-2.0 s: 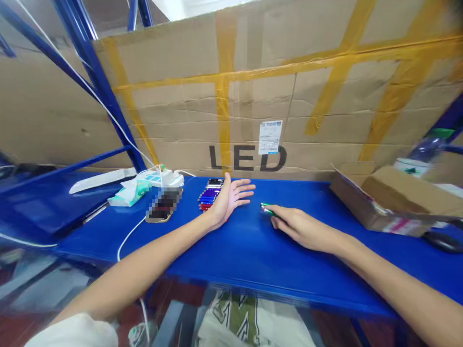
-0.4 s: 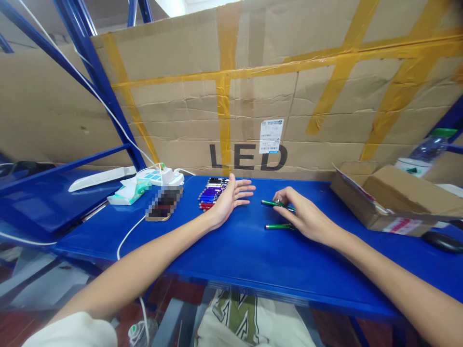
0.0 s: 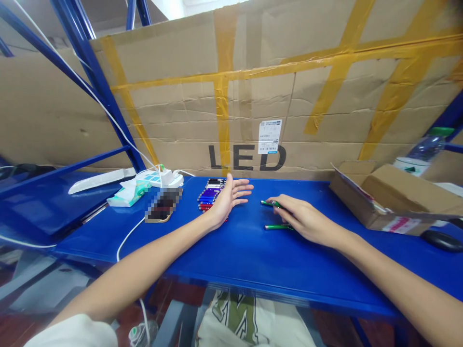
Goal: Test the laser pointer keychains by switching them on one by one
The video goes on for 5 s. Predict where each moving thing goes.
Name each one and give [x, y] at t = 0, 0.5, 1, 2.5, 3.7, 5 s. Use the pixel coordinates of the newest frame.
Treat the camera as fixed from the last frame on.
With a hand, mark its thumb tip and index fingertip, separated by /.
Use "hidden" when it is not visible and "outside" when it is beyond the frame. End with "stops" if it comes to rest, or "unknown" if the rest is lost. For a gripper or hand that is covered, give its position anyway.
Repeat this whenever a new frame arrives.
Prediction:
green laser pointer keychain: [273, 203] [274, 209] [274, 210] [271, 218] [267, 216] [267, 216]
green laser pointer keychain: [267, 203] [267, 203] [267, 203] [267, 203] [284, 193] [271, 209]
right hand: [275, 209]/[265, 206] [272, 215]/[269, 219] [272, 217]/[270, 220] [272, 212]/[271, 215] [281, 199]/[275, 196] [274, 215]/[266, 216]

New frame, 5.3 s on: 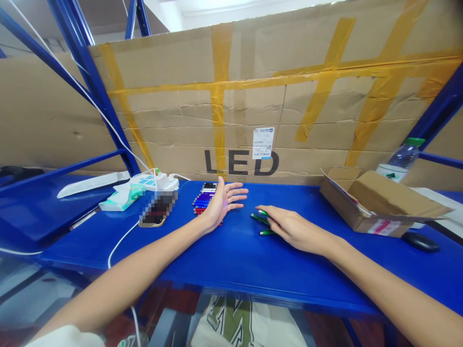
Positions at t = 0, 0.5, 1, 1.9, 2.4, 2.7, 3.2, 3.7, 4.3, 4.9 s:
green laser pointer keychain: [268, 232] [268, 232] [268, 232] [262, 218] [292, 193] [292, 188] hidden hidden [302, 191] [302, 191]
green laser pointer keychain: [260, 219] [260, 219] [260, 219] [260, 216] [291, 191] [291, 186] hidden hidden [295, 188] [295, 188]
green laser pointer keychain: [263, 213] [263, 214] [267, 211] [266, 215] [293, 190] [294, 185] hidden hidden [293, 185] [293, 185]
red laser pointer keychain: [199, 211] [199, 211] [199, 211] [199, 211] [199, 211] [199, 211] [212, 215] [222, 218] [264, 213] [266, 191]
red laser pointer keychain: hidden hidden hidden hidden hidden hidden [212, 213] [221, 216] [264, 216] [259, 212]
red laser pointer keychain: hidden hidden hidden hidden hidden hidden [212, 210] [222, 213] [262, 210] [259, 209]
left hand: [221, 174]/[245, 185] [221, 174]/[244, 184] [221, 174]/[245, 185] [222, 174]/[245, 185] [224, 174]/[245, 186] [240, 184]/[250, 190] [206, 223]/[205, 214] [217, 222]/[216, 217] [264, 215]/[262, 207] [232, 177]/[245, 188]
right hand: [268, 220]/[256, 216] [267, 221]/[260, 222] [268, 217]/[260, 213] [266, 223]/[246, 219] [297, 198]/[285, 193] [298, 190]/[289, 184] [287, 189]/[280, 182] [288, 189]/[282, 184] [270, 200]/[272, 203] [268, 192]/[265, 194]

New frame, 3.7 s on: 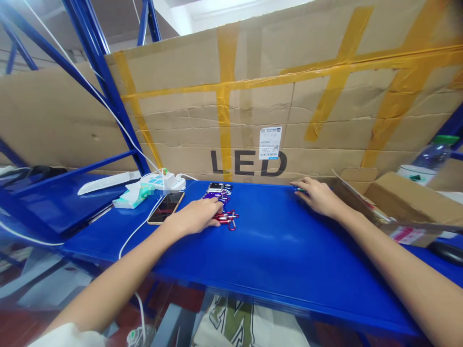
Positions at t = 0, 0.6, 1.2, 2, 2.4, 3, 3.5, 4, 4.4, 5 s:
red laser pointer keychain: [225, 219] [269, 215] [271, 193] [260, 215] stops
red laser pointer keychain: [225, 216] [269, 218] [265, 214] stops
red laser pointer keychain: [226, 213] [265, 211] [259, 211] stops
left hand: [221, 223]/[220, 217] [269, 217]/[268, 208] [236, 177]/[250, 189] [221, 173]/[246, 184] stops
right hand: [296, 190]/[290, 185] [275, 202]/[278, 204] [273, 194]/[270, 195] [262, 223]/[260, 225] [261, 222]/[263, 227] [262, 224]/[261, 227] [263, 222]/[261, 225] [264, 221]/[263, 225] [262, 222]/[264, 228] [265, 221]/[257, 219]

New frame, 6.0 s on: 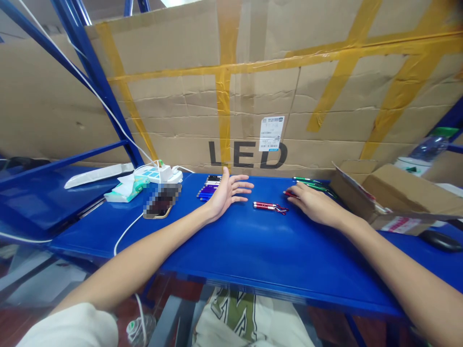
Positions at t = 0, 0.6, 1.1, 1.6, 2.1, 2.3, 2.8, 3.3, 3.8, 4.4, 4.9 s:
red laser pointer keychain: [289, 194] [275, 228] stops
red laser pointer keychain: [265, 206] [263, 206] [271, 197] [266, 202] stops
right hand: [288, 196]/[286, 196] [267, 210]/[260, 207] [271, 201]/[266, 201] [269, 206]/[259, 205] [269, 208]/[258, 205] [269, 208]/[258, 203] [268, 209]/[257, 204] [269, 208]/[258, 204] [267, 210]/[259, 207] [269, 209]/[259, 205] [269, 209]/[258, 203]

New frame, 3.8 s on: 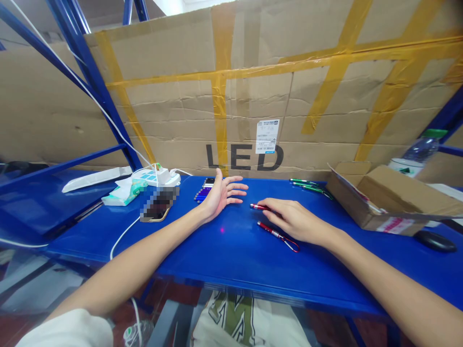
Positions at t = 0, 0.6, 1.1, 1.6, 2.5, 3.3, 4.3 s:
red laser pointer keychain: [259, 206] [261, 206] [261, 205] [260, 208] [264, 221] stops
red laser pointer keychain: [257, 206] [257, 206] [257, 206] [257, 206] [257, 206] [272, 202] [265, 206]
right hand: [263, 213]/[256, 209] [265, 211]/[256, 207] [266, 211]/[255, 206] [264, 212]/[253, 209] [261, 216]/[263, 222] [267, 203]/[270, 202] [265, 210]/[256, 208]

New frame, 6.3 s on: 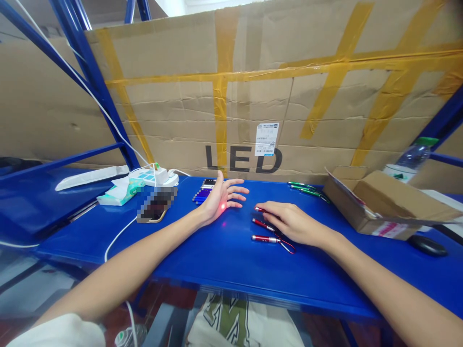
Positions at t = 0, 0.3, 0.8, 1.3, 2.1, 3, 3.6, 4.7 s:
red laser pointer keychain: [265, 239] [265, 239] [265, 239] [265, 239] [265, 239] [299, 195] hidden [309, 197]
red laser pointer keychain: [263, 225] [263, 225] [263, 225] [263, 225] [263, 225] [298, 193] hidden [306, 194]
red laser pointer keychain: [261, 209] [262, 207] [261, 207] [261, 207] [262, 221] [297, 191] hidden [304, 191]
bunch of blue laser pointer keychains: [200, 200] [200, 200] [200, 200] [200, 200] [200, 200] [200, 200] [210, 202] [249, 211]
left hand: [220, 169]/[245, 182] [221, 169]/[245, 182] [221, 169]/[245, 182] [221, 169]/[245, 182] [223, 169]/[245, 183] [245, 190]/[244, 187] [200, 202]/[205, 196] [249, 215]/[249, 207]
right hand: [263, 214]/[252, 211] [264, 212]/[253, 210] [264, 213]/[253, 209] [264, 212]/[253, 206] [260, 216]/[258, 220] [304, 193]/[297, 190] [284, 200]/[279, 197] [265, 216]/[262, 212]

